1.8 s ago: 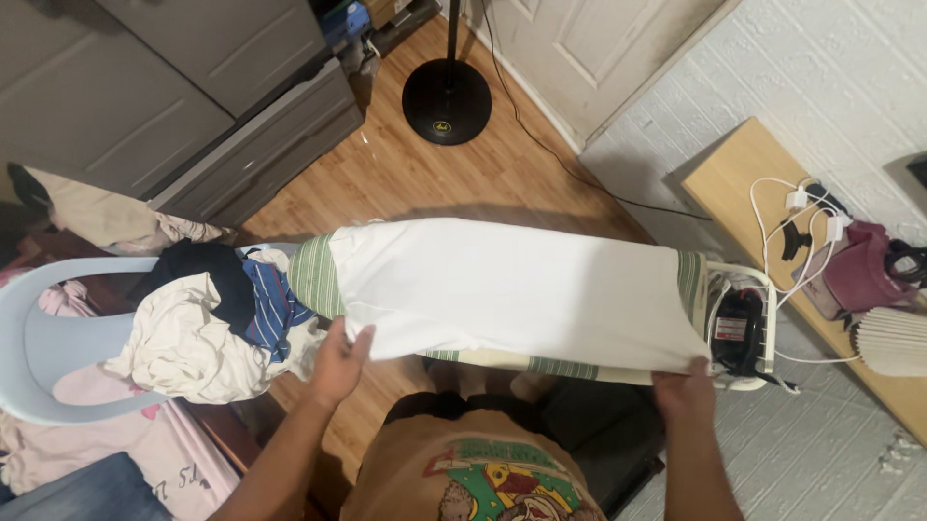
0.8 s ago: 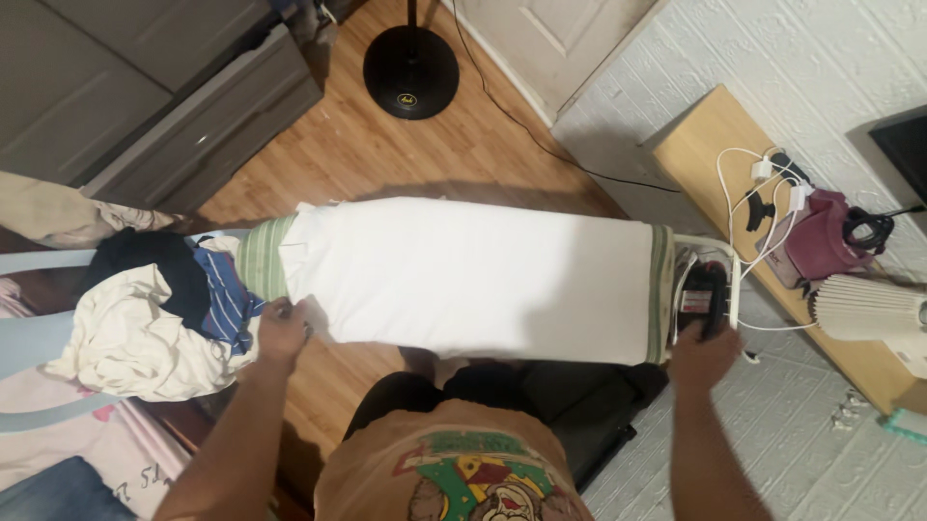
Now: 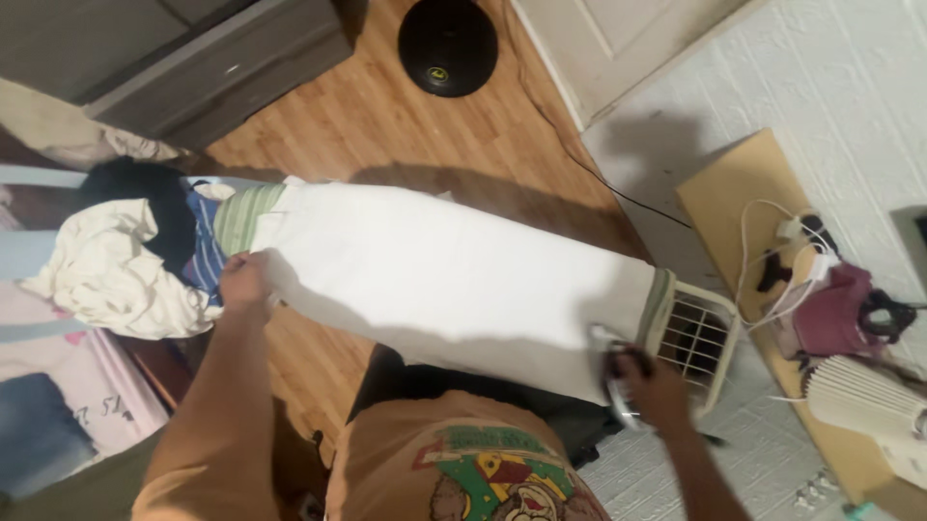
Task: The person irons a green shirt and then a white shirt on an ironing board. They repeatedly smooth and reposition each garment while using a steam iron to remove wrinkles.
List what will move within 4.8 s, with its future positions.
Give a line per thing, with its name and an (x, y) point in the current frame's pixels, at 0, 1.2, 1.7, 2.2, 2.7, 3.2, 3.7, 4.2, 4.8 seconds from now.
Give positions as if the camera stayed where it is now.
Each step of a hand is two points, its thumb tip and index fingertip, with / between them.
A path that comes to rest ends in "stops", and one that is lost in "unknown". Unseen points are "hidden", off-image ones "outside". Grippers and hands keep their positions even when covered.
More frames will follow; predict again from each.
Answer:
white T-shirt: (449, 285) (512, 279) (515, 277) (474, 276) (472, 279) (500, 286) (519, 295) (482, 286) (481, 282)
black and pink steam iron: (623, 379) (380, 265) (385, 262) (520, 293) (582, 336) (410, 289) (480, 262) (656, 328) (468, 315)
left hand: (266, 252)/(261, 253) (330, 253)/(328, 254) (335, 267)/(327, 264) (308, 268)/(298, 265) (300, 254)/(284, 254) (314, 249)/(313, 249) (319, 255)/(318, 253) (301, 248)/(300, 250) (301, 253)/(304, 251)
right hand: (625, 360)/(631, 366) (347, 274)/(380, 269) (350, 267)/(382, 261) (522, 271)/(537, 286) (592, 305)/(593, 327) (378, 295)/(406, 287) (466, 252)/(489, 262) (669, 299)/(672, 320) (463, 309)/(473, 312)

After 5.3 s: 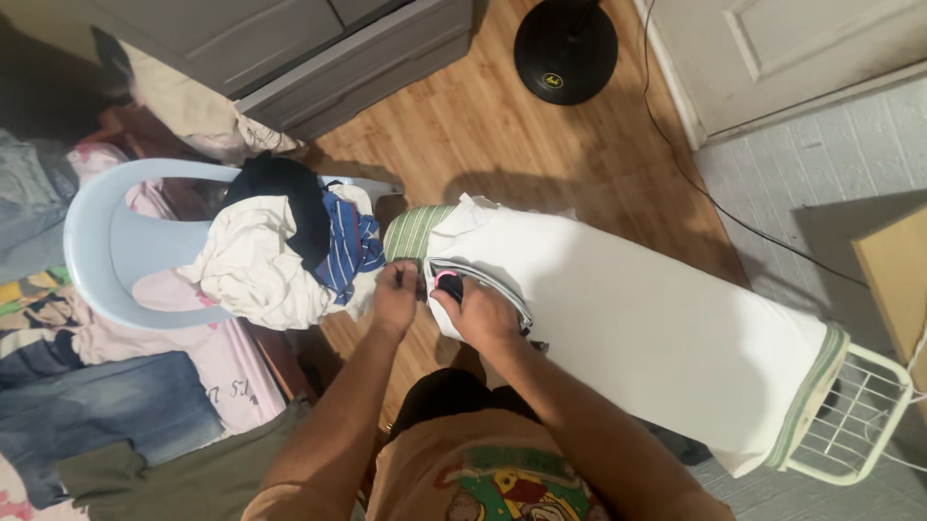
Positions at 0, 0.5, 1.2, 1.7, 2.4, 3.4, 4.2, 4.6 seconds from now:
white T-shirt: (616, 321) (637, 326) (546, 314) (578, 320) (585, 329) (569, 328) (560, 323) (575, 321)
black and pink steam iron: (478, 297) (605, 295) (789, 437) (869, 446) (876, 438) (876, 438) (809, 462) (623, 402)
left hand: (413, 267)/(414, 267) (436, 280)/(408, 265) (407, 284)/(380, 286) (401, 297)/(400, 300) (401, 311)/(405, 304) (388, 344)/(368, 342) (391, 272)/(373, 255) (393, 235)/(390, 239)
right hand: (435, 297)/(466, 297) (583, 272)/(597, 285) (776, 399)/(779, 413) (869, 394)/(853, 416) (713, 437)/(749, 443) (713, 482)/(717, 488) (805, 422)/(805, 450) (610, 391)/(619, 400)

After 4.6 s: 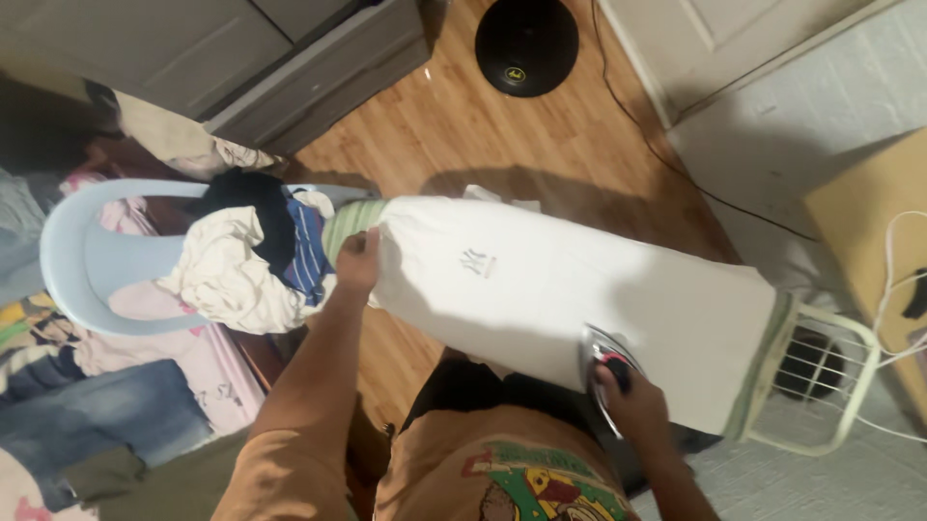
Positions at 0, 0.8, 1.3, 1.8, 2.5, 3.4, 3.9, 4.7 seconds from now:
white T-shirt: (565, 304) (599, 304) (606, 306) (566, 294) (558, 296) (579, 288) (592, 295) (557, 291)
black and pink steam iron: (613, 376) (473, 250) (469, 242) (600, 296) (740, 382) (504, 297) (483, 251) (751, 346)
left hand: (377, 232)/(375, 237) (414, 226)/(409, 215) (414, 233)/(408, 226) (421, 240)/(402, 228) (412, 271)/(395, 264) (413, 265)/(411, 258) (419, 263)/(411, 260) (417, 266)/(379, 261)
right hand: (602, 369)/(613, 379) (438, 248)/(466, 255) (432, 237)/(455, 242) (591, 274)/(602, 291) (754, 348)/(740, 369) (483, 301)/(500, 307) (453, 246)/(472, 248) (758, 307)/(760, 327)

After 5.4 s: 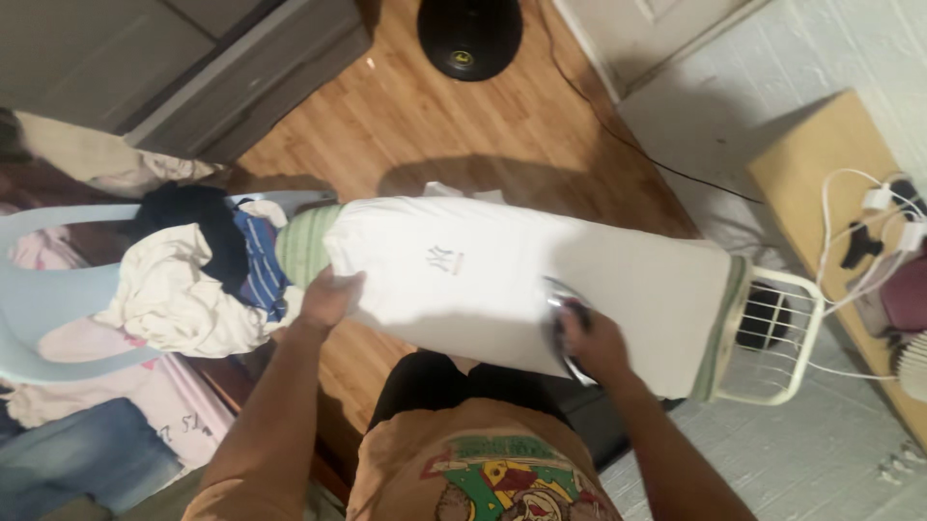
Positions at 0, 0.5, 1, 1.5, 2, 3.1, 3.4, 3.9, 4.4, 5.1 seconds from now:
white T-shirt: (521, 289) (552, 292) (528, 293) (513, 294) (520, 299) (517, 291) (486, 326) (528, 362) (523, 309) (502, 309)
black and pink steam iron: (572, 330) (429, 252) (561, 290) (726, 370) (759, 367) (766, 348) (766, 348) (766, 348) (766, 348) (760, 378)
left hand: (362, 278)/(357, 270) (365, 270)/(362, 265) (360, 241)/(337, 237) (337, 254)/(336, 253) (318, 329)/(318, 328) (356, 261)/(352, 263) (352, 311)/(352, 306) (358, 310)/(367, 302) (387, 236)/(368, 228) (350, 250)/(341, 248)
right hand: (567, 311)/(568, 321) (388, 250)/(417, 248) (556, 261)/(567, 268) (750, 334)/(745, 359) (770, 330)/(761, 348) (689, 257)/(695, 255) (684, 392)/(697, 393) (744, 382)/(745, 385) (713, 282)/(749, 283) (760, 355)/(763, 373)

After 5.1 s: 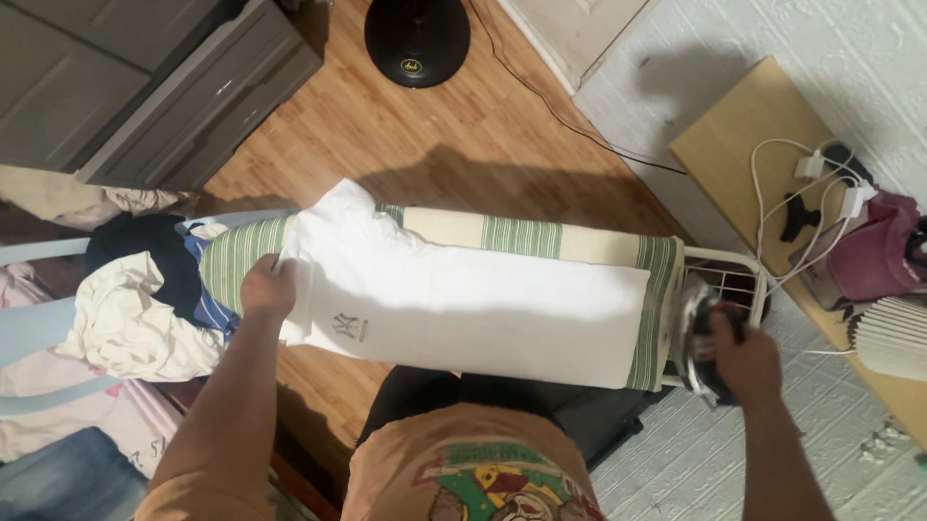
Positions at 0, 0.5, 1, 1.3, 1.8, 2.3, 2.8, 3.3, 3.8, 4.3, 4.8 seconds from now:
white T-shirt: (456, 304) (445, 301) (444, 295) (460, 291) (439, 292) (431, 283) (469, 283) (477, 285) (470, 276) (467, 283) (449, 294)
black and pink steam iron: (710, 342) (541, 314) (490, 272) (608, 283) (460, 274) (459, 291) (339, 263) (325, 290) (349, 274) (402, 278) (599, 312)
left hand: (290, 261)/(283, 260) (276, 270)/(266, 265) (275, 260)/(268, 257) (288, 265)/(283, 270) (292, 256)/(290, 261) (302, 264)/(295, 263) (302, 285)/(289, 277) (289, 290)/(280, 282) (297, 298)/(286, 296) (307, 280)/(300, 264) (336, 310)/(318, 283)
right hand: (707, 318)/(714, 337) (523, 314)/(543, 318) (467, 276)/(494, 269) (595, 274)/(613, 269) (441, 285)/(448, 273) (441, 290)/(459, 286) (313, 262)/(345, 262) (293, 308)/(329, 297) (328, 261)/(352, 262) (387, 278)/(415, 279) (597, 282)/(608, 299)

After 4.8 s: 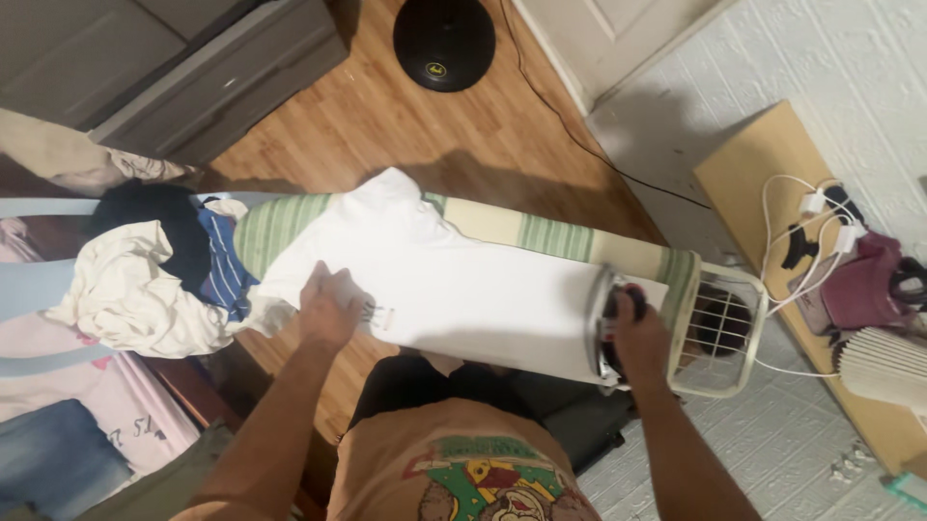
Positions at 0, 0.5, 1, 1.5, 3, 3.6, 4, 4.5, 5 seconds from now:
white T-shirt: (471, 294) (468, 301) (474, 298) (469, 285) (459, 295) (459, 313) (469, 329) (489, 371) (418, 489)
black and pink steam iron: (620, 324) (622, 346) (416, 329) (392, 318) (421, 290) (643, 363) (727, 384) (714, 370) (670, 509)
left hand: (359, 299)/(343, 270) (359, 307)/(344, 274) (336, 299)/(333, 275) (288, 297)/(270, 291) (296, 289)/(275, 267) (292, 306)/(283, 310) (283, 332)/(288, 324) (316, 379)/(320, 359) outside
right hand: (621, 295)/(627, 313) (620, 323)/(624, 327) (425, 326)/(444, 322) (411, 307)/(429, 313) (429, 287)/(453, 286) (650, 334)/(656, 345) (736, 346)/(740, 363) (719, 331)/(722, 337) (423, 431)/(379, 416)

